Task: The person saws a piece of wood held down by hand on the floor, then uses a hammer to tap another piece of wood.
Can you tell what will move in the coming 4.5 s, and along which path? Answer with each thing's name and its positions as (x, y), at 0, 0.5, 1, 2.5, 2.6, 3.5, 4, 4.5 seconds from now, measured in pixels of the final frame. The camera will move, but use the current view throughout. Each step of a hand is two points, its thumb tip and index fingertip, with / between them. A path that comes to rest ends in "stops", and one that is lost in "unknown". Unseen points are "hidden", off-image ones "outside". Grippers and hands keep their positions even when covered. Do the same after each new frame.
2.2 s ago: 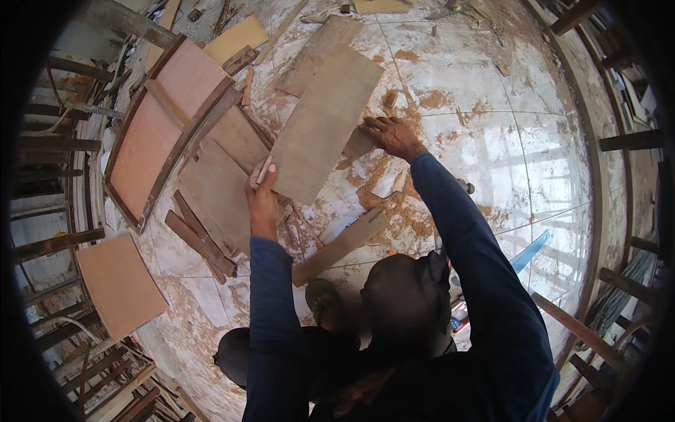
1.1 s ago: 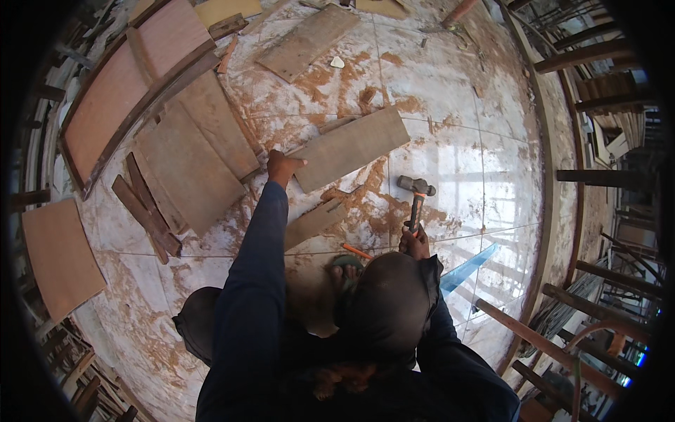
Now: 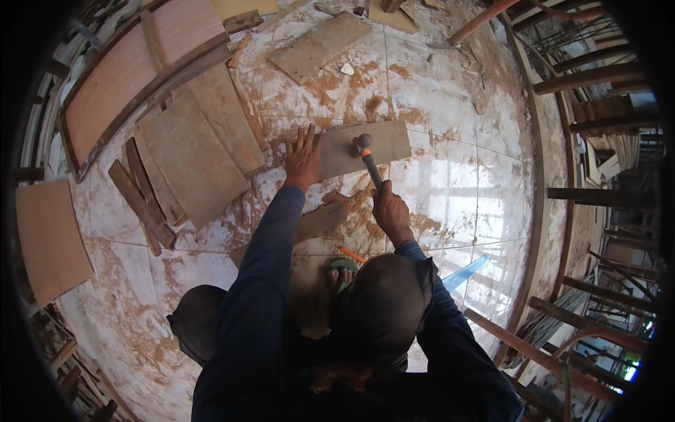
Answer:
hammer with orange and black handle: (370, 165) (371, 166) (414, 154) (416, 234) stops
grey-brown wooden plank: (350, 148) (351, 148) (354, 149) (355, 133) (358, 133) (333, 166) (301, 232) (317, 229)
narrow wooden strip: hidden hidden hidden (361, 164) (361, 164) (326, 192) (305, 209) (319, 212)
wooden strip with jagged end: (313, 224) (313, 224) (313, 224) (313, 224) (313, 224) (291, 235) (234, 258) (300, 223)
left hand: (322, 170)/(317, 129) (322, 177)/(339, 144) (323, 180)/(340, 149) (327, 152)/(332, 124) (328, 153)/(333, 125) (295, 197)/(291, 158) (277, 268)/(265, 238) (291, 265)/(285, 227)
right hand: (375, 192)/(386, 190) (375, 192)/(386, 192) (401, 182)/(412, 180) (404, 253)/(411, 263) (403, 254)/(412, 263) (343, 225)/(342, 211) (372, 196)/(383, 184) (338, 220)/(359, 193)

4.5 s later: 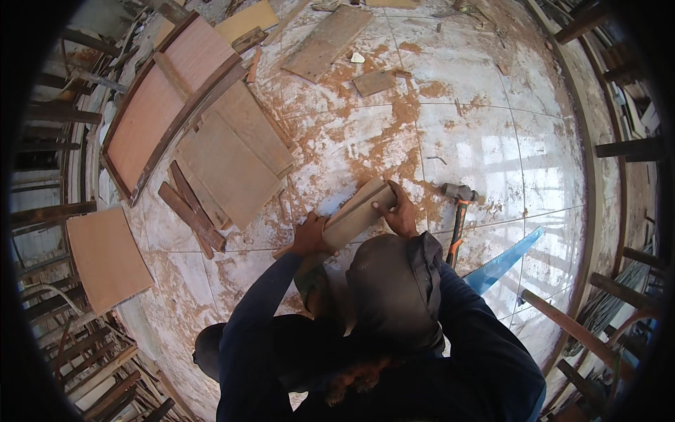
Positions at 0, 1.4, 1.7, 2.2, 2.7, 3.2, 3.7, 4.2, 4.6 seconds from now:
grey-brown wooden plank: (356, 218) (406, 61) stops
wooden strip with jagged end: (340, 214) (422, 68) stops
wide grey-brown wooden board: (227, 170) (230, 172) (230, 164) (351, 184) stops
dark brown wooden slat: (191, 216) (191, 216) (191, 216) (191, 216) (191, 216) (188, 219) (190, 202) (190, 207) (195, 209)
small dark wood chip: hidden (378, 148) (370, 135) hidden hidden hidden hidden hidden hidden
left hand: (336, 256)/(328, 221) (238, 210)/(230, 207) (218, 219)/(210, 210) (304, 208)/(305, 195) (280, 178)/(270, 171) (221, 237)/(219, 241) (218, 214)/(209, 219) (214, 238)/(206, 239) (230, 138)/(214, 131)
right hand: (375, 206)/(393, 177) (371, 151)/(380, 139) (361, 140)/(367, 131) (417, 223)/(424, 213) (409, 202)/(417, 180) (406, 208)/(411, 183) (409, 207)/(415, 182) (403, 210)/(411, 184) (376, 186)/(377, 165)

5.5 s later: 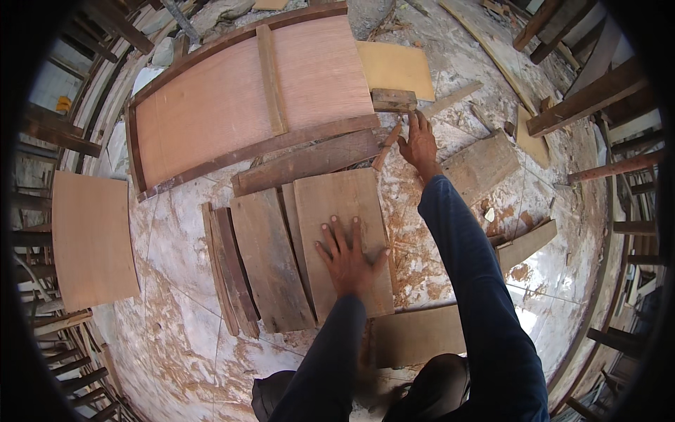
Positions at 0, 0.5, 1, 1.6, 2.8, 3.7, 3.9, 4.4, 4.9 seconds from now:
wide grey-brown wooden board: (422, 335) (422, 335) (422, 335) (436, 329) (450, 330) (445, 323) (425, 348) (451, 318) (443, 314)
thick wooden block: (393, 100) (402, 115) (461, 277) (484, 374) hidden hidden (489, 360) stops
left hand: (388, 250)/(356, 218) (388, 252)/(356, 220) (385, 245)/(353, 213) (417, 322)/(422, 294) (438, 311)/(424, 291) (433, 308)/(412, 289) (423, 340)/(409, 316) (443, 299)/(422, 272) (423, 299)/(420, 267)
right hand: (399, 137)/(410, 110) (401, 127)/(415, 112) (452, 280)/(463, 255) (463, 365)/(479, 351) (444, 359)/(462, 350) (453, 336)/(465, 321) (462, 350)/(466, 341) (445, 345)/(466, 331) (455, 379)/(472, 377)

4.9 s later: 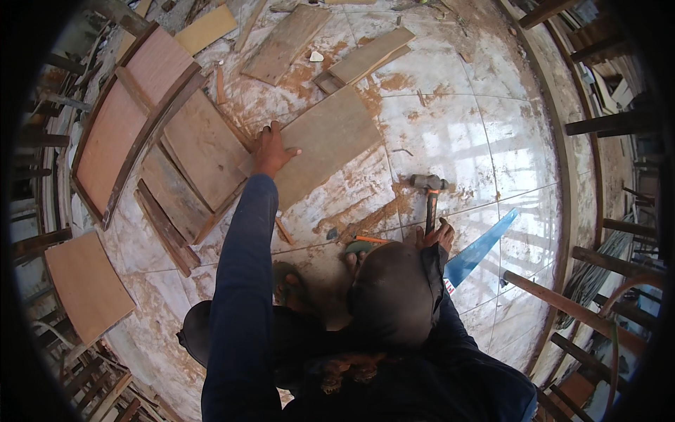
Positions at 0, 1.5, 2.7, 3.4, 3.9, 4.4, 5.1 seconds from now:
hammer with orange and black handle: (431, 207) (362, 171) (370, 167) (439, 196) (456, 198) (456, 198) (446, 189)
wide grey-brown wooden board: (317, 146) (323, 144) (326, 139) (317, 109) (314, 118) (331, 145) (328, 139)
narrow wooden strip: hidden hidden hidden (342, 165) (340, 165) (419, 137) (423, 134)
left hand: (302, 148)/(278, 124) (303, 153)/(281, 132) (303, 153)/(286, 133) (293, 136)/(273, 114) (278, 129)/(257, 116) (311, 151)/(295, 136) (298, 151)/(285, 138)
right hand: (423, 228)/(442, 218) (372, 199)/(384, 198) (381, 193)/(393, 193) (437, 218)/(439, 227) (344, 175)/(342, 147) (443, 144)/(441, 118) (442, 200)/(438, 199)

